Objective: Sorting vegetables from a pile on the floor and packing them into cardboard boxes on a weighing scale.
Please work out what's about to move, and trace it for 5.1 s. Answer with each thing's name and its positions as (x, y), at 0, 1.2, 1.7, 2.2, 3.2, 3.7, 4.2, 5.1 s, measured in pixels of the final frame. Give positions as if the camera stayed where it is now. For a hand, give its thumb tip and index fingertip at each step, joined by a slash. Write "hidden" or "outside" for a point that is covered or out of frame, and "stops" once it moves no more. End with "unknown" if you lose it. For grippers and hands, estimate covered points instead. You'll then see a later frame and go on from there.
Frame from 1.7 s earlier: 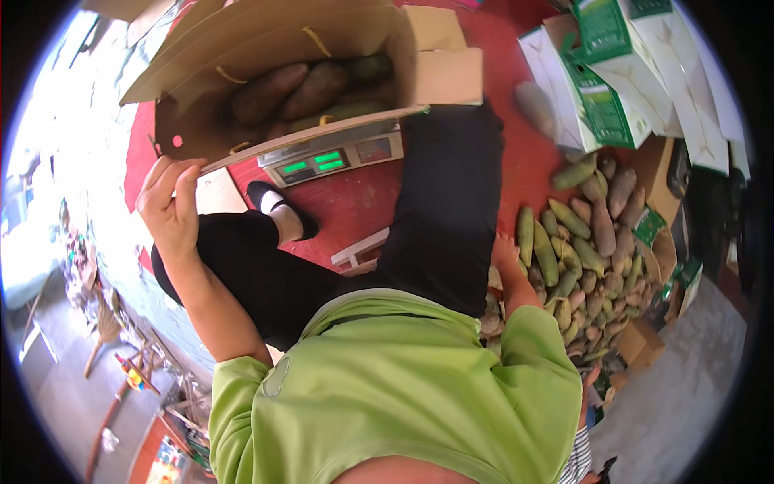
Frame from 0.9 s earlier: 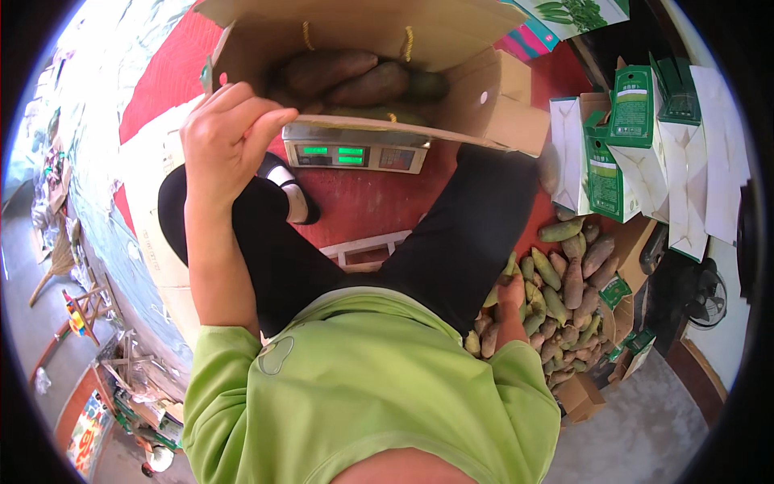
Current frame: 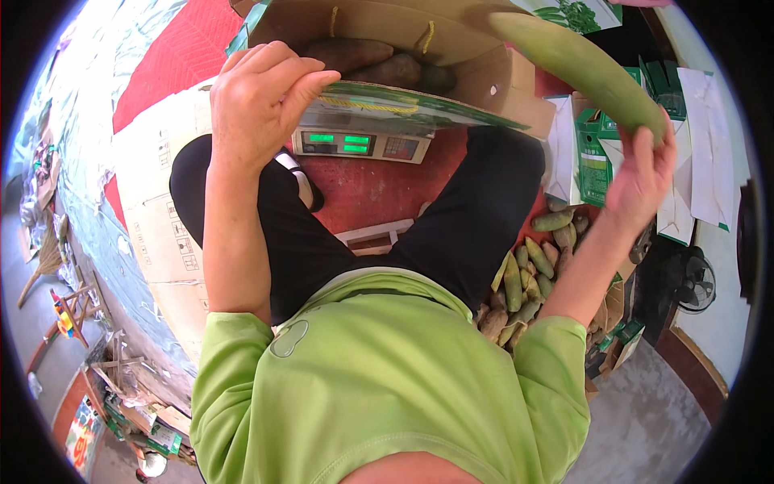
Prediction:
green and white cardboard box: (381, 67) (449, 84) (472, 87) (462, 72) (410, 68) (400, 93) (419, 96) (439, 69)
long green radish: (580, 70) hidden hidden (445, 100) hidden hidden hidden hidden
slender green radish: (499, 271) (504, 255) (510, 270) (531, 252) (620, 156) hidden hidden (417, 80)
left hand: (336, 77)/(318, 68) (283, 43)/(294, 41) (303, 36)/(302, 37) (329, 55)/(318, 51) (346, 61)/(330, 56) (332, 52)/(323, 47) (328, 47)/(322, 47) (341, 59)/(328, 51)
right hand: (643, 129)/(658, 112) (482, 264)/(493, 259) (489, 253)/(510, 245) (474, 251)/(483, 242) (637, 195)/(652, 196) (584, 126)/(591, 114) (504, 225)/(505, 218) (481, 242)/(483, 237)

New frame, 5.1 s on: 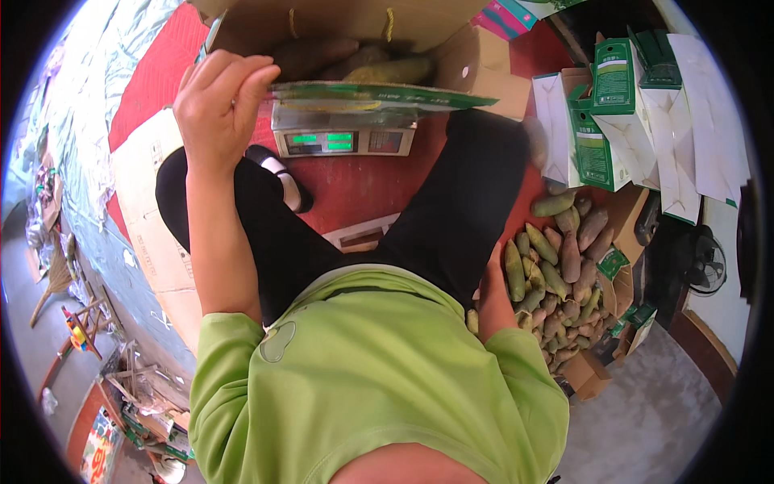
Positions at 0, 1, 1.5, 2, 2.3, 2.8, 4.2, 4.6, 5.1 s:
green and white cardboard box: (363, 60) (306, 43) (115, 121) (128, 257) (164, 293) (153, 293) stops
green and white cardboard box: (705, 115) (705, 115) (705, 115) (705, 115) (705, 115) (705, 115) (719, 126) (717, 115) (708, 102)
left hand: (283, 67)/(270, 61) (254, 98)/(254, 100) (141, 173)/(137, 179) (149, 312)/(151, 313) (184, 343)/(180, 340) (151, 229)/(149, 213) (315, 115)/(322, 107) stops
right hand: (477, 230)/(478, 225) outside outside (143, 173)/(144, 169) (153, 239)/(155, 238) (158, 82)/(162, 75) (675, 105)/(689, 121) (707, 139)/(707, 145) (721, 146)/(708, 146)

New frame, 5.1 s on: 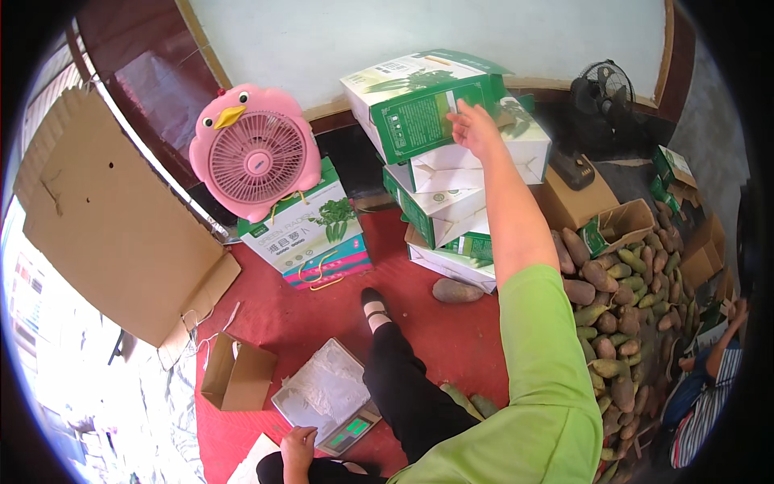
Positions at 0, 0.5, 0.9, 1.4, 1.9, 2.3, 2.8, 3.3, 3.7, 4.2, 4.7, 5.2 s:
green and white cardboard box: (423, 103) (387, 136) (269, 285) (194, 402) (257, 408) (269, 404) (294, 399) (296, 389) (298, 390) (298, 392) (290, 404) (283, 411)
plump brownish radish: hidden hidden hidden hidden hidden hidden (522, 410) (522, 410) (529, 407) (525, 411) (481, 341) (297, 355)
left hand: (315, 433)/(314, 430) (315, 435)/(314, 433) (309, 440)/(308, 438) (287, 451)/(268, 440) (277, 452)/(239, 441) (283, 443)/(271, 429) (274, 448)/(273, 442) (276, 446)/(273, 436) (277, 453)/(274, 445) (282, 458)/(279, 446) (287, 457)/(284, 446) (288, 455)/(286, 445)
right hand: (459, 100)/(471, 106) (434, 112)/(437, 113) (322, 173)/(334, 168) (251, 337)/(267, 352) (330, 325)/(334, 334) (332, 331)/(344, 330) (403, 322)/(403, 314) (525, 380)/(528, 374) (522, 412)/(516, 401) (521, 408)/(520, 399) (489, 344)/(495, 316) (297, 351)/(283, 321)

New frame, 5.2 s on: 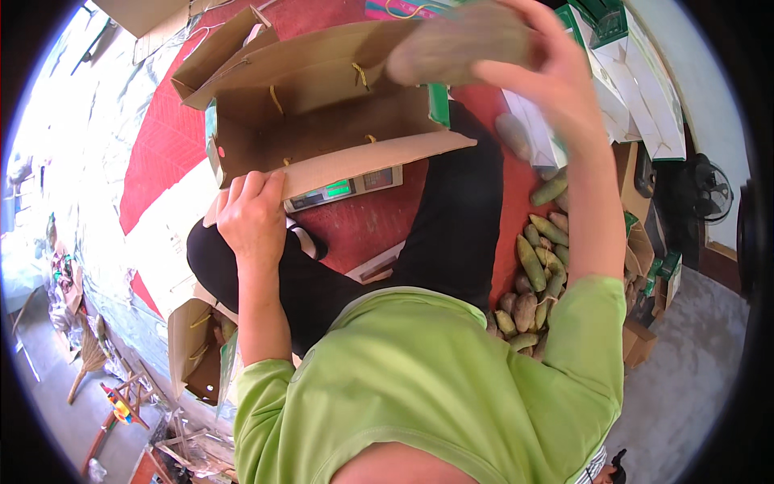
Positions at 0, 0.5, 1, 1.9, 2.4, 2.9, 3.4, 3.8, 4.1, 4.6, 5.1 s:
green and white cardboard box: (329, 115) (319, 118) (336, 123) (331, 104) (336, 108) (333, 112) (323, 119) (336, 94) (319, 114) (332, 102) (321, 100)
plump brownish radish: (460, 48) (333, 119) (373, 116) stops
dark green radish: hidden hidden hidden (452, 250) (466, 243) (564, 121) (299, 72) (260, 124) hidden hidden hidden
left hand: (271, 191)/(278, 175) (277, 193)/(282, 185) (271, 195)/(281, 178) (256, 196)/(268, 172) (265, 200)/(274, 176) (273, 194)/(281, 178) (275, 191)/(283, 178) (269, 196)/(281, 176) (262, 199)/(274, 176) (254, 191)/(266, 169) (248, 186)/(255, 170)
right hand: (477, 44)/(487, 2) (347, 135)/(327, 104) (445, 81)/(442, 56) (447, 268)/(465, 252) (458, 257)/(474, 244) (551, 134)/(576, 115) (299, 99)/(302, 46) (281, 127)/(277, 110) (315, 103)/(311, 67) (556, 244)/(562, 240) (523, 304)/(527, 312)

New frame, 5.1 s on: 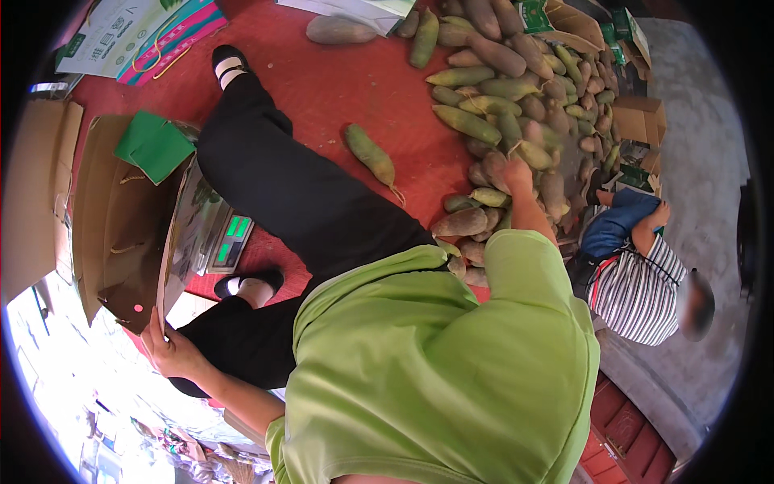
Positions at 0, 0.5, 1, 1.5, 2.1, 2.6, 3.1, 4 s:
green and white cardboard box: (139, 218) (140, 228) (145, 227) (137, 235) (140, 245) (140, 219) (142, 214) (145, 221)
brownish green radish: hidden (521, 156) (535, 140) (300, 3) (144, 279) hidden hidden hidden
right hand: (496, 166)/(508, 169) (510, 161)/(516, 152) (551, 117)/(545, 123) outside (124, 252)/(128, 238) (391, 75)/(391, 70) (411, 193)/(413, 185) (395, 188)/(395, 192)

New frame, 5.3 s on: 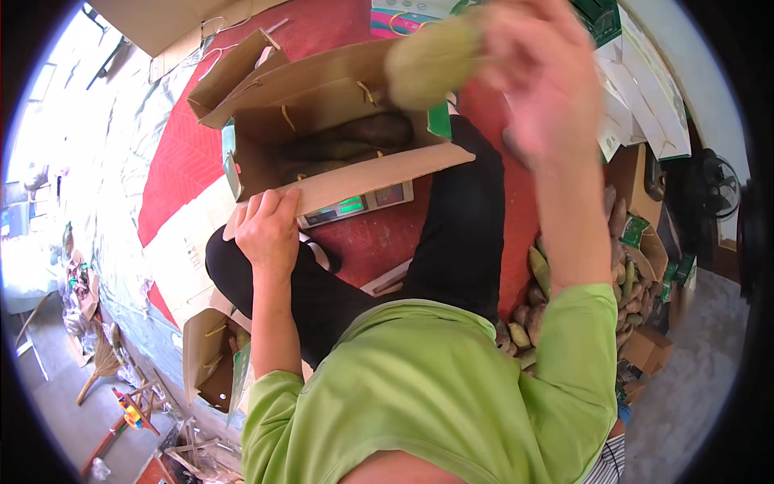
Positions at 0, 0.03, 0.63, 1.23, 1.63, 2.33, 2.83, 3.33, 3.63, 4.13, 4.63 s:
green and white cardboard box: (339, 133) (340, 133) (347, 116) (341, 117) (336, 114) (338, 121) (344, 126) (348, 138) (341, 137) (336, 135) (331, 138)
green radish with thin root: (432, 60) (401, 68) (337, 137) stops
mottled yellow-green radish: (518, 335) (518, 335) (518, 335) (518, 335) (516, 333) (520, 336) (518, 329) (527, 316) (521, 303) (552, 133) (377, 92)
left hand: (287, 208)/(295, 192) (287, 208)/(296, 191) (277, 207)/(289, 183) (273, 195)/(282, 178) (272, 191)/(274, 179) (268, 204)/(277, 183) (274, 207)/(286, 185) (283, 207)/(294, 186) (285, 207)/(296, 186) (290, 202)/(297, 188) (292, 206)/(298, 188)
right hand: (544, 27)/(533, 7) (493, 9)/outside (486, 108)/(484, 97) (533, 327)/(534, 325) (517, 335)/(519, 330) (507, 325)/(505, 326) (509, 327)/(509, 331) (524, 324)/(521, 325) (541, 304)/(537, 304) (609, 145)/(600, 135) (453, 23)/(435, 27)

